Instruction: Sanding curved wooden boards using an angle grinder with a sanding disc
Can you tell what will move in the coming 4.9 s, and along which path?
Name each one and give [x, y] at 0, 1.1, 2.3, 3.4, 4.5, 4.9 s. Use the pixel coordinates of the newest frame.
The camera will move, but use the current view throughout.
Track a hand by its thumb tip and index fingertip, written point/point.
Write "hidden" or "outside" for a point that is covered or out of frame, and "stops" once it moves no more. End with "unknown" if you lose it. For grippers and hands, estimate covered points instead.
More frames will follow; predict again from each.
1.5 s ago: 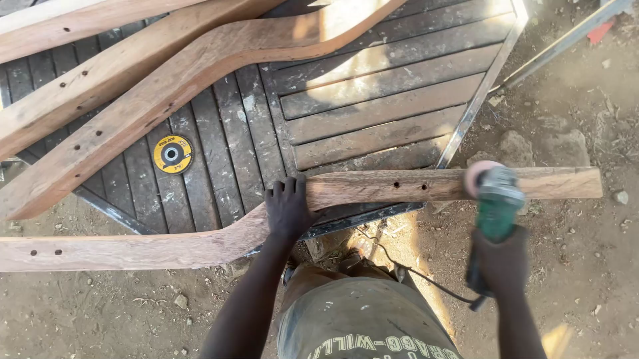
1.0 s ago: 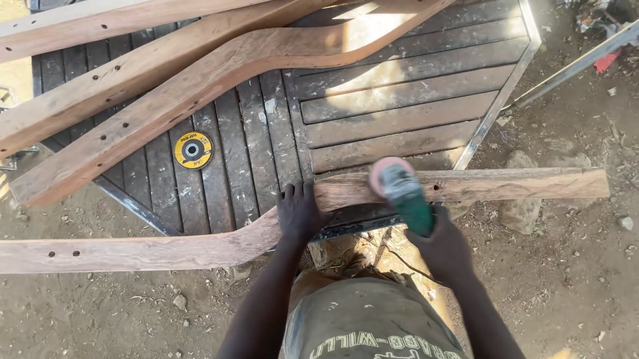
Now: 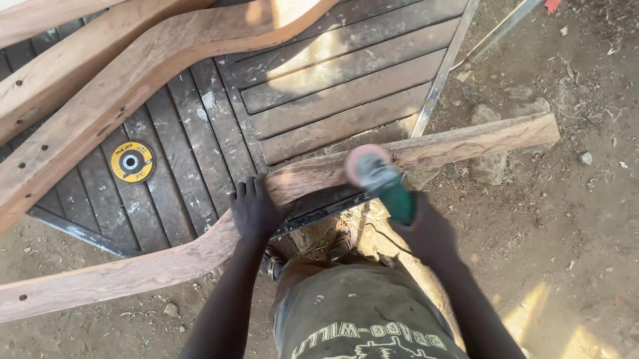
green angle grinder: [393, 195] [445, 196] [420, 197] [467, 178] [550, 139] [588, 141]
curved wooden board: [226, 235] [222, 240] [222, 241] [241, 224] [263, 206] [262, 209]
left hand: [295, 206]/[263, 176] [298, 206]/[264, 178] [291, 204]/[261, 177] [312, 198]/[287, 159] [405, 162]/[394, 132] [412, 163]/[392, 133]
right hand: [390, 223]/[412, 195] [429, 214]/[456, 203] [402, 215]/[430, 206] [454, 196]/[483, 183] [529, 155]/[555, 148] [571, 146]/[588, 152]

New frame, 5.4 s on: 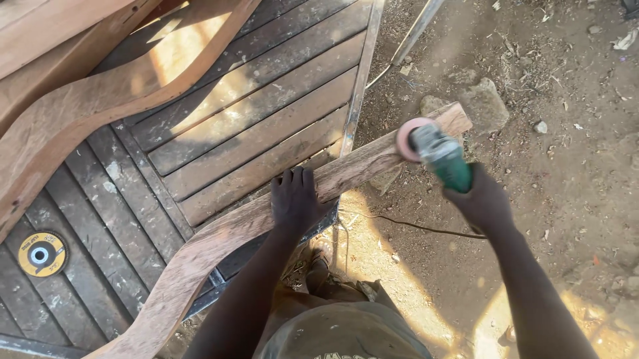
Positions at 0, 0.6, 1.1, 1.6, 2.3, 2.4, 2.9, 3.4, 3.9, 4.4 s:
green angle grinder: [451, 170] [430, 191] [498, 169] [428, 200] [366, 225] [375, 222] [393, 219] [321, 250] [314, 231] [159, 327]
curved wooden board: [177, 286] [174, 284] [179, 285] [178, 286] [165, 303] [148, 330] [146, 338] [142, 338] [146, 342] [142, 346]
left hand: [332, 205]/[309, 176] [332, 203]/[309, 175] [338, 201]/[308, 177] [329, 206]/[308, 177] [258, 249]/[234, 207] [222, 273]/[183, 243] [206, 296]/[161, 275] [202, 300]/[157, 276] [200, 305]/[158, 277] outside/[102, 350]
right hand: [438, 191]/[463, 176] [423, 215]/[447, 190] [482, 178]/[499, 180] [420, 223]/[442, 203] [369, 250]/[383, 218] [375, 250]/[395, 218] [375, 240]/[404, 223] [313, 279]/[342, 247] [297, 254]/[329, 235] [159, 358]/[183, 310]

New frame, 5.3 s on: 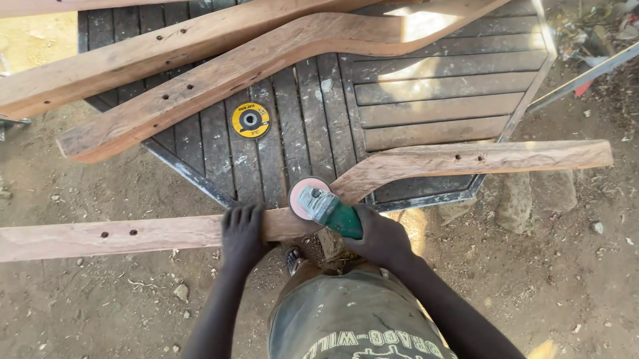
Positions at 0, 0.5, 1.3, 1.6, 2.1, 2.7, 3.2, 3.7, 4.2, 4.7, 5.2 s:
green angle grinder: [339, 218] [506, 231] [511, 256] [506, 247] [504, 245] [497, 199] [418, 188] [378, 197] [371, 205] [396, 188] [282, 203]
curved wooden board: [305, 217] [302, 217] [422, 122] [419, 125] [419, 111] [413, 122] [413, 122] [418, 125] stops
left hand: [275, 247]/[263, 206] [267, 256]/[245, 220] [374, 135]/[357, 138] [359, 160]/[358, 128] [355, 147]/[351, 108] [350, 154]/[347, 119] [227, 196]/[214, 164] [224, 205]/[216, 175] [234, 208]/[217, 168] [348, 216]/[347, 216] [278, 227]/[305, 235]
right hand: [340, 237]/[354, 204] [489, 236]/[501, 244] [506, 258]/[503, 259] [507, 245]/[501, 249] [502, 249]/[496, 250] [505, 202]/[473, 195] [423, 198]/[400, 189] [360, 220]/[382, 204] [351, 228]/[376, 212] [377, 206]/[401, 189] [261, 226]/[293, 203]

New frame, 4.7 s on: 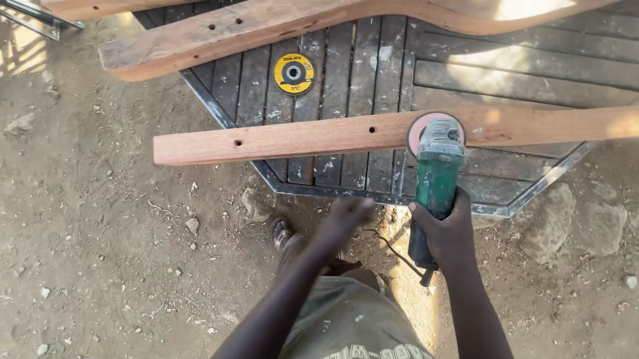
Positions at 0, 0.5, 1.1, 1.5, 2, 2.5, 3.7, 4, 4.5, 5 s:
green angle grinder: [435, 187] [308, 171] [189, 171] [219, 176] [145, 181] [351, 192] [255, 194] [216, 179] [178, 172] [400, 185]
left hand: [372, 202]/[371, 201] [298, 195]/[323, 209] [215, 187]/[238, 199] [234, 196]/[252, 207] [168, 189]/[186, 197] [358, 214]/[362, 229] [264, 219]/[288, 227] [228, 199]/[251, 205] [191, 185]/[220, 197] [202, 161]/[185, 124]
right hand: [409, 202]/[441, 190] [281, 190]/[320, 174] [162, 195]/[188, 166] [180, 198]/[218, 182] [129, 203]/[149, 176] [322, 205]/[349, 197] [225, 214]/[254, 202] [184, 204]/[225, 176] [153, 198]/[176, 174] [376, 190]/[411, 192]

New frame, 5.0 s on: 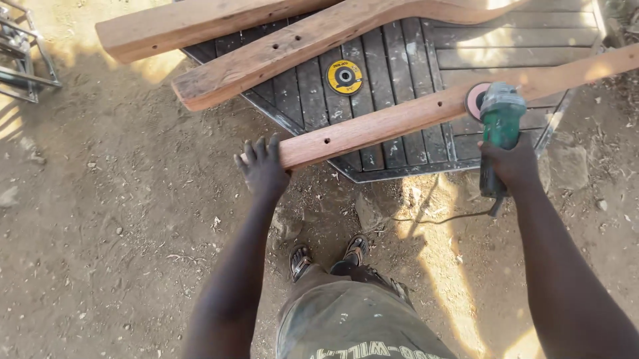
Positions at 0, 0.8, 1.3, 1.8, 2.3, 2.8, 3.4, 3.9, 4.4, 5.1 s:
green angle grinder: [498, 135] [496, 146] [381, 158] [513, 118] [349, 152] [290, 173] [334, 171] [386, 158] [289, 183] [539, 109]
curved wooden board: [514, 87] [514, 87] [518, 89] [516, 90] [502, 97] [493, 100] [493, 100] [493, 100] [493, 100] [585, 66]
left hand: [291, 170]/[274, 138] [283, 177]/[266, 151] [281, 178]/[266, 149] [284, 174]/[267, 149] [248, 190]/[248, 179] [205, 199]/[241, 185] [202, 202]/[237, 187] [199, 200]/[238, 187] [199, 201]/[235, 186] [385, 111]/[368, 107]
right hand: [480, 144]/[505, 140] [475, 162]/[505, 149] [391, 186]/[398, 153] [497, 131]/[527, 123] [348, 181]/[364, 149] [298, 200]/[306, 166] [338, 197]/[353, 163] [375, 182]/[399, 158] [303, 208]/[306, 170] [534, 126]/[554, 106]

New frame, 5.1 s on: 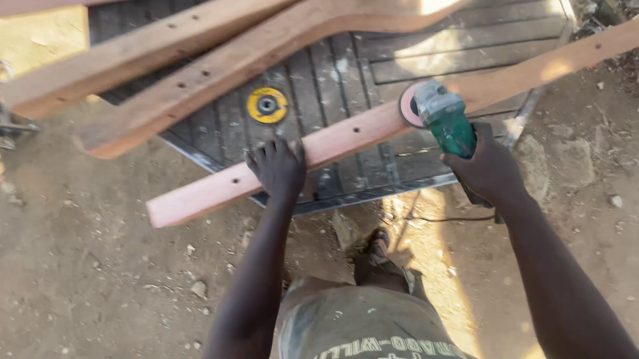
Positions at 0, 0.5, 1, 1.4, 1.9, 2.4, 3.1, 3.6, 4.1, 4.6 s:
green angle grinder: [452, 135] [557, 119] [528, 103] [549, 95] [535, 92] [507, 89] [459, 108] [453, 130] [513, 127] [471, 131]
curved wooden board: [454, 98] [525, 70] [517, 72] [522, 65] [517, 64] [505, 67] [460, 68] [460, 72] [477, 70] [475, 72]
left hand: [296, 143]/[280, 140] [340, 120]/[328, 131] [336, 119]/[327, 132] [333, 114]/[332, 130] [334, 116]/[328, 131] [332, 119]/[324, 129] [328, 118]/[322, 126] [328, 121]/[324, 127] [328, 117]/[323, 125] [322, 117]/[314, 129]
right hand: [445, 156]/[472, 128] [544, 126]/[554, 125] [536, 125]/[538, 96] [548, 109]/[553, 99] [526, 108]/[537, 99] [507, 113]/[515, 90] [455, 131]/[475, 115] [448, 158]/[471, 137] [497, 140]/[523, 135] [463, 154]/[486, 137]

